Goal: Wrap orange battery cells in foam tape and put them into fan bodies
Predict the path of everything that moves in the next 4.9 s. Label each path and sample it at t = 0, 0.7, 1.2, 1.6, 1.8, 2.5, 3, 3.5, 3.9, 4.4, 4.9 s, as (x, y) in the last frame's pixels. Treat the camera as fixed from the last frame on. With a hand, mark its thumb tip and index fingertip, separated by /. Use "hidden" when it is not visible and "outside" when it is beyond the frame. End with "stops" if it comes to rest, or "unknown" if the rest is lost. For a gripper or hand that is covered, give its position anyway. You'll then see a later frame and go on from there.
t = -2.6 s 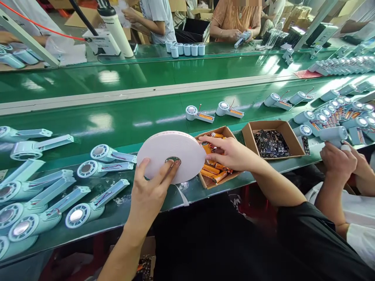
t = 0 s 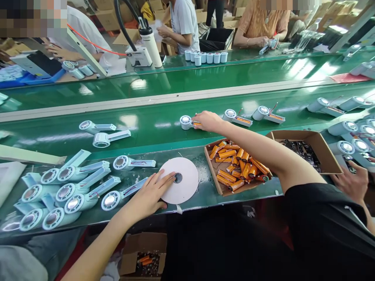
white foam tape roll: (178, 180) (183, 170) (168, 171) (188, 170) (189, 171) (194, 187) (183, 181) stops
orange battery cell: (198, 124) (221, 122) stops
orange battery cell: hidden hidden hidden (232, 156) (223, 164) (293, 126) (246, 155) (221, 123) (194, 119) (191, 126) (201, 125)
light blue fan body: (190, 123) (221, 116) stops
light blue fan body: (130, 163) (130, 163) (130, 163) (130, 163) (130, 163) (130, 163) (133, 165) (181, 128) (185, 126) (189, 128) (193, 126)
left hand: (164, 201)/(176, 182) (183, 194)/(185, 174) (185, 183)/(173, 166) (181, 189)/(190, 175) (180, 191)/(192, 176) (189, 206)/(198, 192) (142, 168)/(144, 162) (177, 131)/(179, 133) (184, 128)/(184, 128) (188, 120)/(189, 119) (192, 120)/(192, 119)
right hand: (195, 127)/(192, 124) (215, 181)/(210, 173) (230, 160)/(228, 154) (226, 167)/(222, 154) (220, 179)/(216, 159) (273, 135)/(283, 120) (245, 162)/(261, 158) (218, 130)/(226, 118) (193, 122)/(192, 116) (194, 130)/(191, 124) (199, 126)/(198, 126)

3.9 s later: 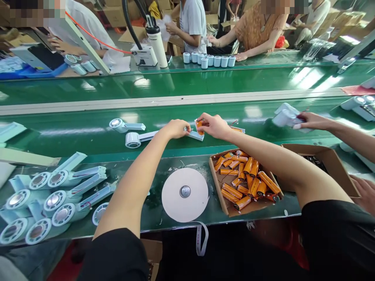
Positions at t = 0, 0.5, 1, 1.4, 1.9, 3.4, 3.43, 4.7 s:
orange battery cell: (200, 126) (195, 132) (205, 133) (209, 134) (213, 135) (225, 131) (226, 131) hidden
light blue fan body: (190, 133) (193, 135) (198, 133) (201, 134) (206, 134) (217, 133) (218, 133) (221, 129)
light blue fan body: (139, 139) (139, 139) (139, 139) (139, 139) (139, 139) (139, 139) (139, 139) (175, 135)
left hand: (187, 133)/(188, 133) (192, 125)/(193, 124) (196, 125)/(197, 124) (199, 125)/(200, 124) (203, 125)/(204, 123) (214, 124)/(216, 123) (214, 124)/(216, 123) (178, 140)/(177, 131)
right hand: (199, 129)/(197, 122) (198, 136)/(196, 129) (204, 132)/(202, 132) (202, 138)/(201, 135) (211, 129)/(209, 128) (227, 131)/(222, 120) (227, 131)/(222, 118) (226, 133)/(225, 134)

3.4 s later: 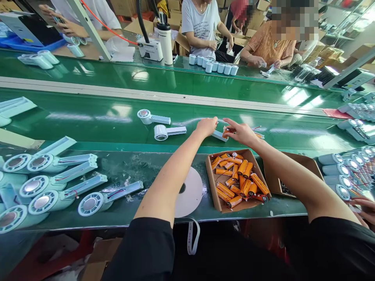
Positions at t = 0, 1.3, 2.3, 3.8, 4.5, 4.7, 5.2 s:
white foam tape roll: (185, 190) (185, 190) (185, 190) (168, 176) (177, 179) (184, 188) (188, 193)
orange battery cell: (225, 133) hidden (236, 137) (266, 145) stops
orange battery cell: hidden hidden hidden hidden (228, 179) (237, 177) (263, 170)
light blue fan body: (217, 134) (220, 131) (229, 133) (259, 142) stops
light blue fan body: (151, 118) (151, 118) (136, 160) (140, 158) stops
light blue fan body: (167, 132) (176, 130) (144, 167) (142, 171) stops
left hand: (213, 126)/(215, 125) (177, 137)/(177, 128) (154, 186)/(163, 172) (174, 203)/(170, 183) (173, 204)/(188, 189) (182, 211)/(195, 197) (141, 157)/(141, 158)
right hand: (225, 134)/(222, 122) (223, 136)/(222, 137) (233, 135)/(235, 131) (226, 173)/(222, 171) (215, 189)/(213, 173) (240, 173)/(239, 164) (258, 178)/(269, 161)

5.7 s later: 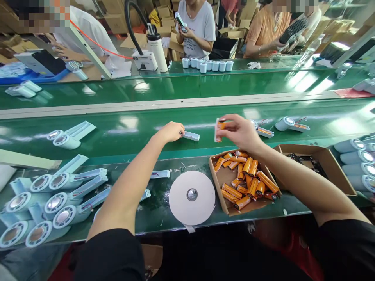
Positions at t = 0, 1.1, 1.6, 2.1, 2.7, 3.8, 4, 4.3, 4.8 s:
white foam tape roll: (192, 197) (194, 196) (173, 183) (138, 188) (180, 174) (184, 178) (190, 190) (186, 193) (185, 193)
orange battery cell: (220, 129) (196, 134) (229, 148) stops
orange battery cell: hidden hidden hidden hidden (225, 162) (234, 171) (235, 175) (272, 163) (233, 138)
light blue fan body: (183, 134) (189, 132) (218, 141) stops
light blue fan body: (152, 174) (152, 174) (152, 174) (152, 174) (152, 174) (152, 174) (152, 174) (152, 174) (174, 139)
left hand: (180, 136)/(183, 137) (181, 222)/(194, 197) (177, 200)/(174, 193) (185, 202)/(158, 186) (180, 195)/(182, 181) (207, 199)/(194, 184) (215, 212)/(202, 196) (187, 212)/(184, 192) (172, 144)/(173, 148)
right hand: (217, 133)/(219, 121) (197, 136)/(194, 133) (212, 247)/(203, 230) (208, 236)/(211, 238) (228, 167)/(220, 159) (224, 181)/(225, 166) (241, 177)/(238, 161) (270, 164)/(288, 139) (225, 150)/(234, 126)

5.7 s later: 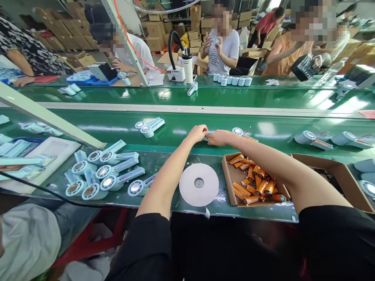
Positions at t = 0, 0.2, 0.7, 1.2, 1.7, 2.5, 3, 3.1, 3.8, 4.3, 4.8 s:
white foam tape roll: (199, 184) (199, 184) (193, 163) (195, 168) (198, 174) (200, 170) (191, 175) stops
orange battery cell: hidden hidden hidden hidden (241, 166) (255, 172) (278, 158) (271, 158) (205, 129) (206, 133) (207, 137)
light blue fan body: (206, 137) (231, 135) stops
light blue fan body: (151, 130) (151, 130) (151, 130) (151, 130) (151, 130) (151, 130) (151, 130) (173, 128) (197, 135) (198, 136) (201, 135)
light blue fan body: (145, 124) (145, 124) (145, 124) (145, 124) (145, 124) (145, 124) (145, 124) (145, 124) (145, 124) (145, 124) (159, 148)
left hand: (207, 131)/(207, 132) (204, 162)/(206, 156) (199, 183)/(194, 168) unknown
right hand: (209, 143)/(207, 139) (228, 145)/(223, 139) (219, 218)/(214, 209) (245, 156)/(236, 154) (236, 172)/(231, 162) (243, 174)/(255, 167) (270, 162)/(289, 149) (266, 165)/(287, 156) (204, 135)/(202, 129) (202, 142)/(201, 139) (206, 140)/(205, 137)

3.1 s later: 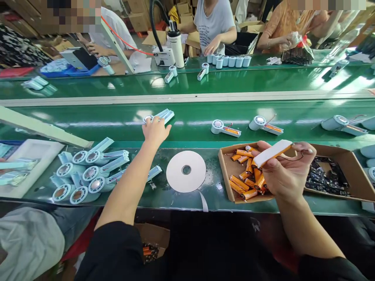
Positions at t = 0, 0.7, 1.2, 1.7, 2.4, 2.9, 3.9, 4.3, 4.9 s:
white foam tape roll: (186, 171) (186, 171) (186, 171) (186, 171) (183, 166) (195, 161) (203, 180) (192, 168) (188, 184)
orange battery cell: (274, 154) (199, 121) (201, 125) (202, 129) (232, 132) stops
orange battery cell: hidden hidden hidden hidden hidden hidden (239, 180) (246, 171) (284, 155)
light blue fan body: (161, 122) (190, 128) (192, 129) (195, 127) (223, 130) stops
light blue fan body: (152, 118) (152, 118) (152, 118) (145, 147) (153, 146) stops
left hand: (170, 128)/(167, 127) (188, 126)/(189, 127) (190, 121)/(190, 121) (157, 146)/(159, 137) (187, 184)/(187, 173) (201, 183)/(200, 166) (195, 199)/(209, 184) (201, 192)/(207, 178) (186, 191)/(187, 175)
right hand: (268, 162)/(293, 151) (198, 127)/(195, 120) (197, 135)/(196, 131) (201, 132)/(201, 129) (215, 231)/(208, 218) (239, 177)/(234, 176) (245, 206)/(254, 194) (240, 181)/(241, 162) (285, 158)/(297, 135)

